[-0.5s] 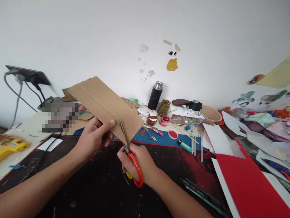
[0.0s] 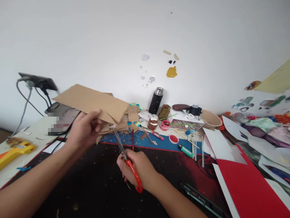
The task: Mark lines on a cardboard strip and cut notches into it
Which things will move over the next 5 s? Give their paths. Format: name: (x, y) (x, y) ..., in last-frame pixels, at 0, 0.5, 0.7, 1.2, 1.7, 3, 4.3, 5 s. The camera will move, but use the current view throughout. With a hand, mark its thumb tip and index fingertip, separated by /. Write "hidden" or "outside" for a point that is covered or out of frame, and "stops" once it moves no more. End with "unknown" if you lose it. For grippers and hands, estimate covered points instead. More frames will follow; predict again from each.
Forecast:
brown cardboard strip: (93, 102) (102, 105) (116, 115) (127, 122) (134, 119) (104, 90) (123, 96) (127, 101)
scissors with red and yellow handles: (127, 160) (136, 151) (144, 143) (146, 143) (148, 140) (135, 152) (131, 155) (132, 155)
left hand: (105, 112)/(94, 119) (106, 111)/(96, 120) (115, 121)/(108, 127) (124, 128)/(118, 135) (127, 138)/(120, 144) (108, 111)/(103, 113) (118, 121)/(113, 120) (122, 126)/(117, 124)
right hand: (117, 163)/(119, 166) (126, 146)/(126, 151) (141, 133)/(134, 143) (136, 136)/(138, 143) (140, 133)/(141, 140) (123, 151)/(123, 152) (114, 165)/(118, 153) (118, 157)/(119, 151)

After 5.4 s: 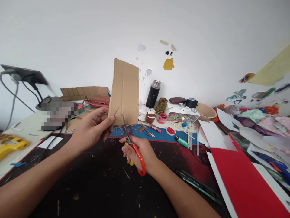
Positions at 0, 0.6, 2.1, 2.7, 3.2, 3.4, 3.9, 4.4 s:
right hand: (116, 146)/(118, 143) (116, 146)/(118, 144) (118, 143)/(127, 149) (121, 143)/(131, 151) (120, 143)/(127, 151) (118, 144)/(124, 148) (111, 154)/(121, 147) (114, 148)/(123, 150)

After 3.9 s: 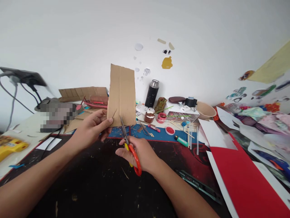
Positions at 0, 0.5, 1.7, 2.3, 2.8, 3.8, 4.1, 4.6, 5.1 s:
brown cardboard strip: (122, 96) (124, 97) (124, 98) (125, 99) (126, 100) (125, 102) (124, 99) stops
left hand: (117, 118)/(113, 119) (118, 120)/(114, 121) (119, 121)/(114, 122) (119, 122)/(115, 122) (121, 124)/(116, 123) (122, 124)/(117, 124) stops
right hand: (109, 155)/(120, 148) (112, 148)/(122, 150) (121, 144)/(129, 151) (111, 152)/(121, 151) (115, 147)/(123, 151) (122, 144)/(127, 152) (121, 145)/(128, 150) (114, 152)/(123, 150) (112, 156)/(122, 149)

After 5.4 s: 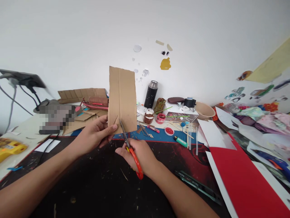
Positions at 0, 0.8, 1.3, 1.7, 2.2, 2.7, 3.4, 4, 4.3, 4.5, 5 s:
left hand: (121, 125)/(116, 128) (120, 125)/(115, 129) (122, 126)/(117, 128) (123, 127)/(118, 128) (123, 126)/(116, 129) (123, 127)/(116, 130) (122, 125)/(116, 128) (123, 128)/(119, 130) stops
right hand: (113, 151)/(123, 152) (117, 148)/(123, 152) (112, 156)/(120, 151) (111, 152)/(120, 152) (120, 146)/(126, 153) (122, 145)/(128, 152) (110, 154)/(121, 152) (113, 152)/(122, 152) (118, 148)/(124, 152) (119, 147)/(124, 151) (121, 145)/(124, 151)

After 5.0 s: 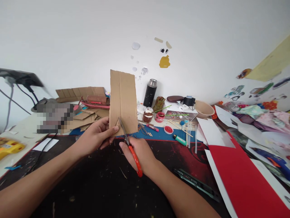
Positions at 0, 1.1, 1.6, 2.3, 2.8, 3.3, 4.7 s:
right hand: (119, 144)/(123, 150) (121, 144)/(127, 151) (111, 152)/(119, 151) (111, 151)/(121, 152) (117, 146)/(123, 151) (121, 145)/(125, 152) (110, 153)/(118, 153)

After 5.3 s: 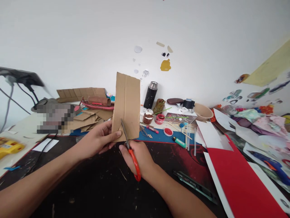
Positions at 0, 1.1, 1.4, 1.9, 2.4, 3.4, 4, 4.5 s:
left hand: (125, 132)/(121, 133) (122, 125)/(115, 131) (122, 125)/(114, 133) (121, 127)/(114, 135) (123, 128)/(114, 134) (123, 128)/(117, 132) (123, 129)/(114, 134) (123, 130)/(119, 133)
right hand: (119, 147)/(123, 154) (123, 146)/(123, 149) (116, 152)/(120, 152) (106, 162)/(118, 151) (113, 153)/(122, 155) (119, 147)/(122, 156) (108, 159)/(117, 153) (112, 154)/(118, 156)

